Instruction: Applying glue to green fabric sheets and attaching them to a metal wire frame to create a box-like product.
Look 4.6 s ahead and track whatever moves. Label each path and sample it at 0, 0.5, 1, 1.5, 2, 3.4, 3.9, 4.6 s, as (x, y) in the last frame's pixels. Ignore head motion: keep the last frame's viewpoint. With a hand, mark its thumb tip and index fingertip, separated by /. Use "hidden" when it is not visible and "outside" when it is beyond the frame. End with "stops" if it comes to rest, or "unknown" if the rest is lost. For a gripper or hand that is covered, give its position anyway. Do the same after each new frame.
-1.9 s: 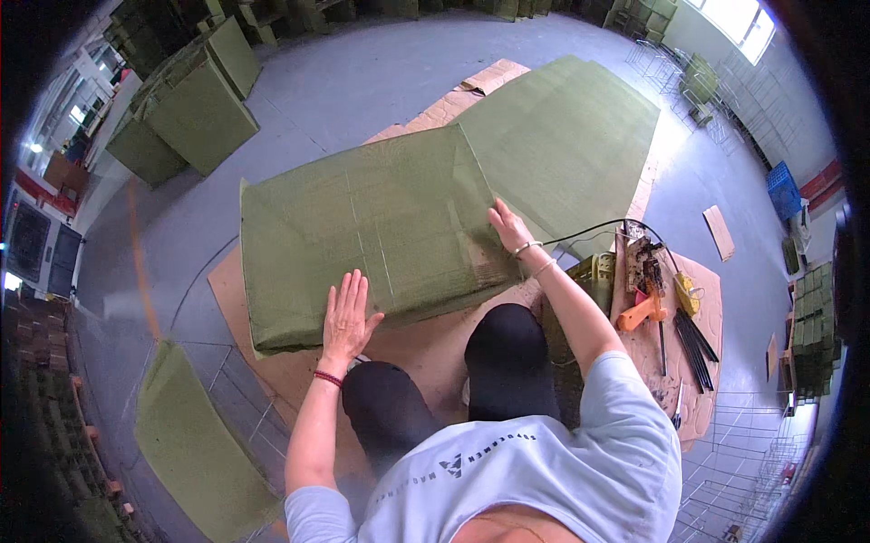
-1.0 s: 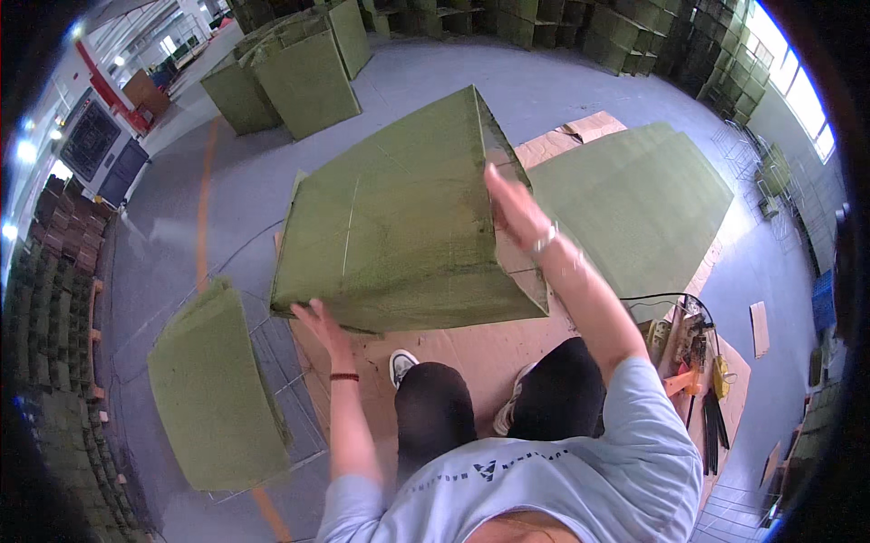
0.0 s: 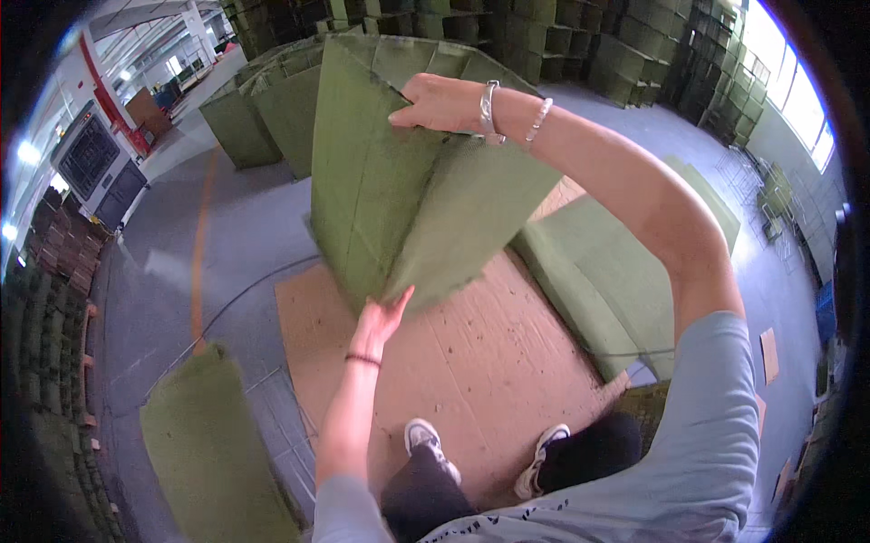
green fabric-covered box: (415, 170) (400, 120) (386, 131) stops
left hand: (369, 284)/(393, 277) (365, 225)/(380, 229) (287, 403)/(280, 386) (252, 500)/(232, 508) outside outside unknown
right hand: (390, 121)/(423, 118) (412, 146)/(398, 123) (522, 261)/(517, 242) (551, 378)/(547, 359) (577, 363)/(570, 354) (405, 473)/(391, 457) unknown

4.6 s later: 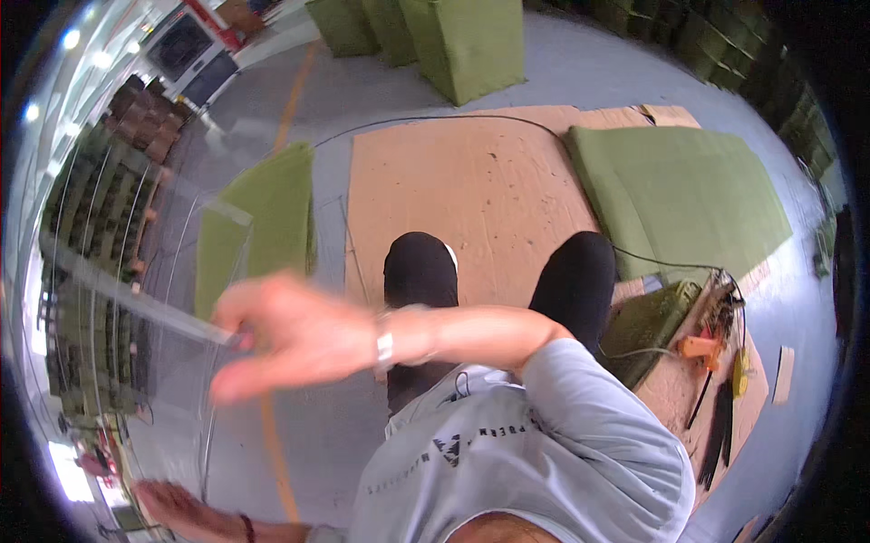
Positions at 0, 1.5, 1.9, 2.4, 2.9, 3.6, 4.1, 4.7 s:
metal wire frame: (143, 319) (472, 188) (478, 191) (468, 191) (469, 198) (484, 192) (468, 194) (432, 229)
green mesh fabric sheet: (676, 197) (676, 197) (676, 197) (676, 197) (676, 197) (677, 198) (692, 178) (595, 136)
left hand: (136, 488)/(132, 471) (494, 204)/(487, 208) (488, 199)/(477, 222) (470, 198)/(463, 219) (455, 201)/(447, 222) (458, 202)/(452, 227) (460, 207)/(455, 228) (484, 207)/(474, 217)
right hand: (226, 397)/(255, 343) (603, 222)/(605, 246) (645, 206)/(646, 219) (615, 267)/(610, 271) (645, 268)/(641, 270) (660, 291)/(648, 301) (670, 155)/(663, 155) (385, 78)/(368, 83)

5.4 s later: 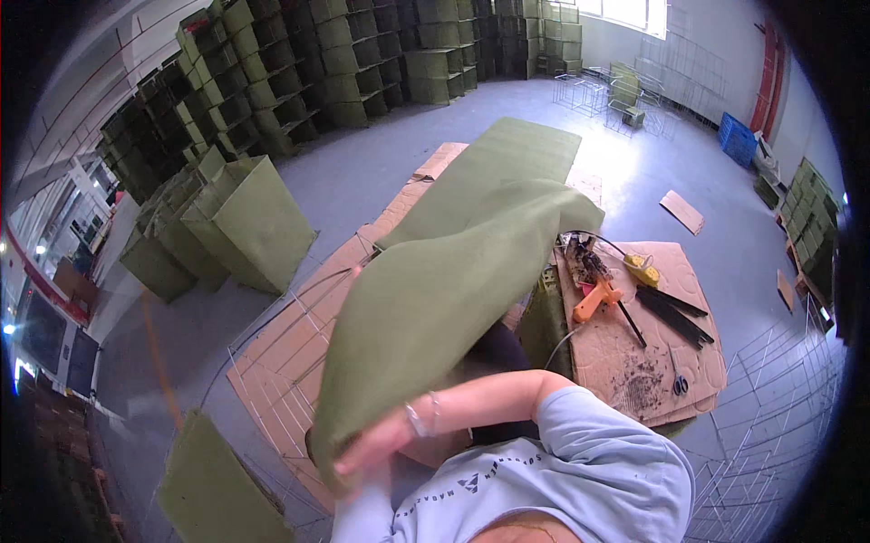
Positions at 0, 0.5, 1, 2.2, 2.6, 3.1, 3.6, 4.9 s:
green mesh fabric sheet: (435, 292) (422, 246) (329, 236) (317, 291) (316, 279) (312, 317) (300, 329) (296, 334)
left hand: (404, 324)/(407, 324) (321, 213)/(328, 212) (224, 250)/(224, 236) (345, 349)/(345, 347) (371, 270)/(379, 273) (214, 373)/(219, 348) (272, 445)/(276, 438) (231, 420)/(234, 420)
right hand: (335, 469)/(333, 489) (454, 311)/(452, 323) (393, 186)/(371, 207) (416, 193)/(403, 195) (354, 172)/(345, 185) (452, 214)/(446, 220) (476, 276)/(475, 284) (418, 258)/(418, 263)

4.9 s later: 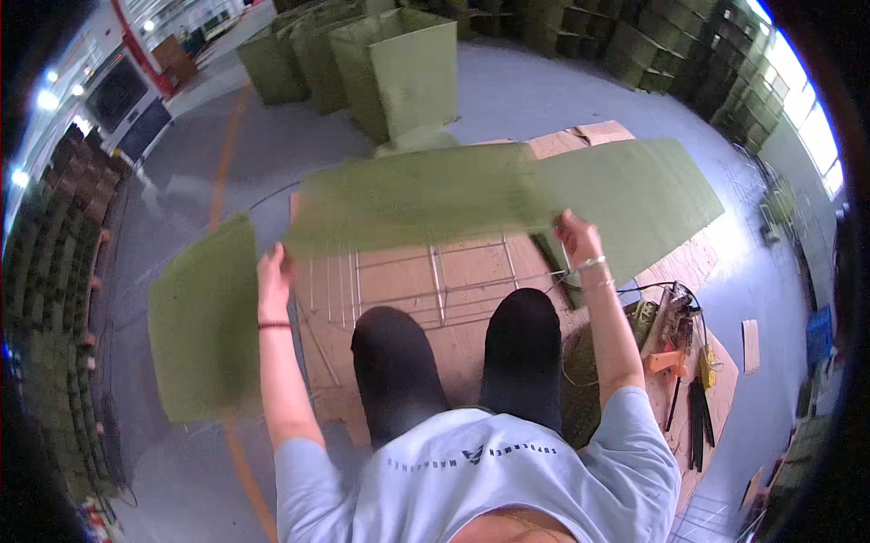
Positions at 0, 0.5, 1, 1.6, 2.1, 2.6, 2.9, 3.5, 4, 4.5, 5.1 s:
green mesh fabric sheet: (415, 201) (422, 228) (429, 212) (435, 218) (434, 219) (433, 214) (430, 216) (430, 216) (418, 214) (417, 216) (433, 218)
left hand: (277, 244)/(279, 246) (304, 300)/(305, 299) (308, 274)/(295, 277) (305, 285)/(299, 286) (301, 285)/(297, 285) (302, 285)/(298, 284) (304, 285)/(302, 287) (305, 284)/(304, 286) (305, 285)/(307, 286) (307, 285)/(308, 285) (295, 287)/(285, 287)
right hand: (567, 209)/(563, 213) (569, 270)/(570, 271) (553, 239)/(556, 235) (573, 235)/(571, 242) (572, 249)/(573, 251) (572, 250)/(575, 252) (574, 251)/(576, 251) (575, 250)/(575, 250) (579, 248)/(578, 248) (581, 248)/(581, 250) (575, 247)/(573, 248)

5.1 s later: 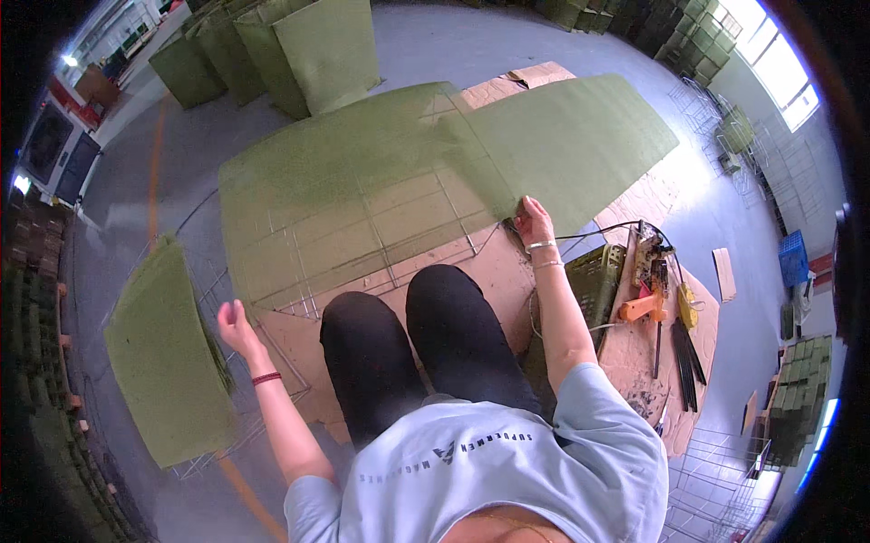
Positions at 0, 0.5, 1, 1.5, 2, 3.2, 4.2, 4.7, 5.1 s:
orange hot glue gun: (648, 299) (648, 299) (648, 299) (648, 299) (648, 299) (650, 300) (462, 315) (442, 296) (440, 291)
left hand: (234, 298)/(226, 300) (350, 272)/(326, 233) (345, 270)/(324, 233) (341, 271)/(321, 237) (402, 255)/(392, 201) (383, 256)/(408, 223) (380, 229)/(393, 210) stops
right hand: (526, 196)/(524, 197) (527, 199)/(526, 200) (524, 198)/(528, 190) (388, 258)/(366, 240) (396, 255)/(381, 234) (636, 296)/(637, 309) (454, 345)/(450, 326) (427, 317)/(425, 314) (425, 312)/(427, 307)

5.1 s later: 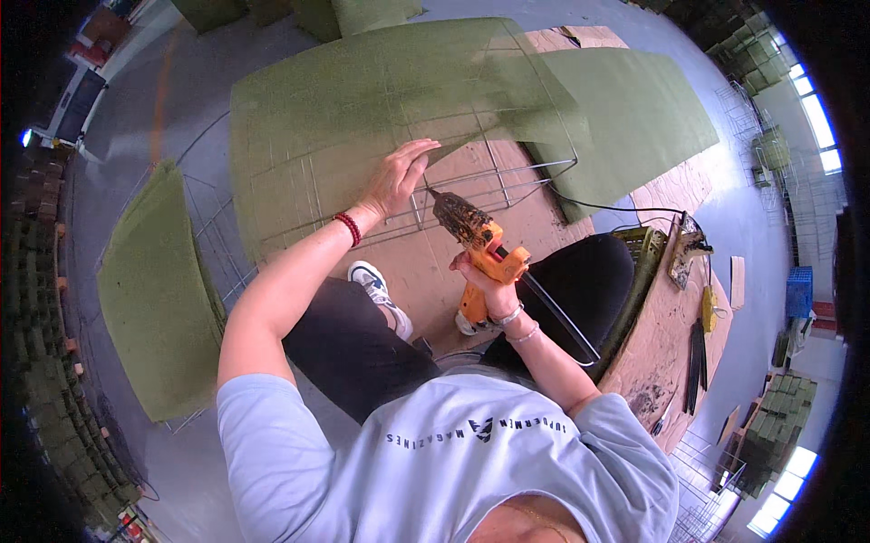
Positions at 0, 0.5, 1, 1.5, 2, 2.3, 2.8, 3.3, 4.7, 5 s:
orange hot glue gun: (484, 247) (480, 247) (491, 245) (499, 247) (495, 246) (502, 246) (515, 245) (525, 244) (549, 242) (554, 242)
right hand: (461, 268)/(463, 262) (457, 268)/(460, 264) (466, 266)/(470, 262) (475, 262)/(477, 261) (469, 264)/(472, 262) (475, 261)/(478, 260) (488, 258)/(489, 257) (496, 255)/(498, 253) (523, 246)/(523, 245) (528, 243)/(528, 242)

